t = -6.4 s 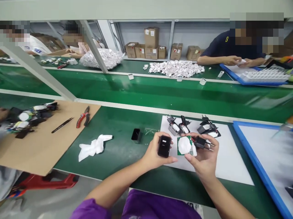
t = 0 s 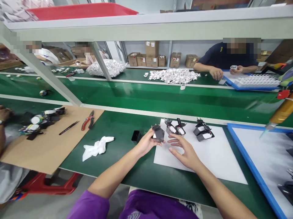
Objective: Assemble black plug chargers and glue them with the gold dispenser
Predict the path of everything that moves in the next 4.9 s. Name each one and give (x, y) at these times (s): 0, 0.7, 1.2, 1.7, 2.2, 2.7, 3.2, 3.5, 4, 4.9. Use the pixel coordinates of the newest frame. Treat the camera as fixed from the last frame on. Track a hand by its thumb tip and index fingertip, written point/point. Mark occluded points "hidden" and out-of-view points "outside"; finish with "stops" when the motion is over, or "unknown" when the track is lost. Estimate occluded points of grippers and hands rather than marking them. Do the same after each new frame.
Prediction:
gold glue dispenser: (280, 114) (280, 114) (280, 114) (280, 114) (287, 107) hidden hidden outside outside outside
black charger housing: (158, 134) (149, 131) (149, 133) (172, 149) (171, 147) (172, 145) (180, 147) (200, 154) (205, 156) (217, 156)
left hand: (157, 129)/(161, 126) (151, 133)/(158, 131) (151, 131)/(160, 133) (169, 142)/(173, 138) (171, 152)/(170, 136) (168, 142)/(169, 135) (177, 151)/(174, 144) (194, 160)/(191, 148) (198, 161)/(194, 149) (212, 160)/(202, 152)
right hand: (170, 148)/(170, 135) (170, 149)/(167, 139) (172, 146)/(166, 142) unknown

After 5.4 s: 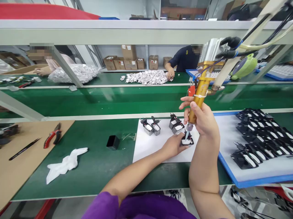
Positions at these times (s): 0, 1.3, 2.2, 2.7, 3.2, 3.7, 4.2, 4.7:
gold glue dispenser: (200, 95) (204, 94) (191, 94) (184, 100) (187, 97) (189, 97) (191, 94) (194, 93)
black plug charger: (156, 128) (156, 127) (157, 145) (164, 148) (166, 146) (175, 142) (169, 142) (171, 143)
left hand: (187, 147)/(185, 138) (160, 131)/(154, 117) (160, 152)/(158, 143) (167, 154)/(165, 144) (169, 152)/(165, 144) (179, 148)/(172, 142) (172, 149)/(170, 140) (169, 150)/(170, 142)
right hand: (190, 102)/(182, 100) (189, 101)/(186, 100) (183, 98)/(178, 98) (177, 104)/(171, 110) (177, 103)/(171, 106) (176, 103)/(174, 112) (183, 98)/(175, 99) (184, 97)/(176, 99)

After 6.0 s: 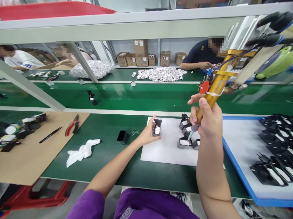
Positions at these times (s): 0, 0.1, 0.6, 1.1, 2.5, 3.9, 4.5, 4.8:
black plug charger: (157, 128) (157, 131) (154, 132) (172, 142) (190, 145) (156, 131) (170, 134) (175, 136)
left hand: (160, 136)/(156, 115) (157, 139)/(160, 119) (158, 137)/(155, 128) (174, 148)/(171, 139) (191, 151)/(185, 143) (151, 127)/(161, 131) (175, 138)/(172, 131) (164, 122)/(160, 115)
right hand: (201, 98)/(194, 98) (200, 98)/(194, 99) (198, 99)/(194, 99) (195, 102)/(188, 103) (196, 103)/(191, 112) (201, 101)/(193, 101) stops

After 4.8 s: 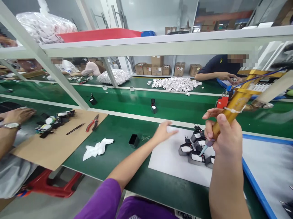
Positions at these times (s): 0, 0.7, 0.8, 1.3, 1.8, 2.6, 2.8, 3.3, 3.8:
gold glue dispenser: (234, 108) (232, 106) (231, 109) (231, 108) (233, 112) (237, 112) (236, 112) (237, 112) (246, 113)
black plug charger: (154, 108) (168, 125) (168, 140) (168, 148) (190, 156) (205, 157) (212, 158) (213, 159) (177, 138)
left hand: (176, 131)/(172, 123) (170, 133)/(170, 123) (168, 150)/(173, 136) (168, 157)/(172, 145) (186, 166)/(183, 155) (194, 167)/(190, 155) (201, 168)/(196, 156) (201, 167)/(196, 155) (176, 142)/(172, 135)
right hand: (218, 113)/(210, 112) (216, 113)/(210, 112) (216, 112)/(210, 112) (214, 112)/(210, 112) (214, 117)/(205, 115) (216, 116)/(206, 114) (216, 116)/(205, 117) (218, 117)/(206, 112) (224, 116)/(225, 116)

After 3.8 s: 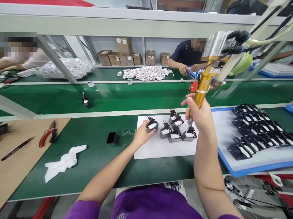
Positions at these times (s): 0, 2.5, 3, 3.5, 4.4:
gold glue dispenser: (201, 91) (228, 78) stops
black charger housing: (190, 135) (188, 130) (188, 129) (182, 128) (228, 117)
black plug charger: (175, 136) (177, 129) (177, 128) (172, 130) (216, 119)
black plug charger: (152, 125) hidden hidden hidden (161, 127)
right hand: (188, 98)/(189, 98) (178, 137)/(185, 123) (166, 139)/(186, 122) (167, 137)/(185, 122) (217, 120)/(223, 112)

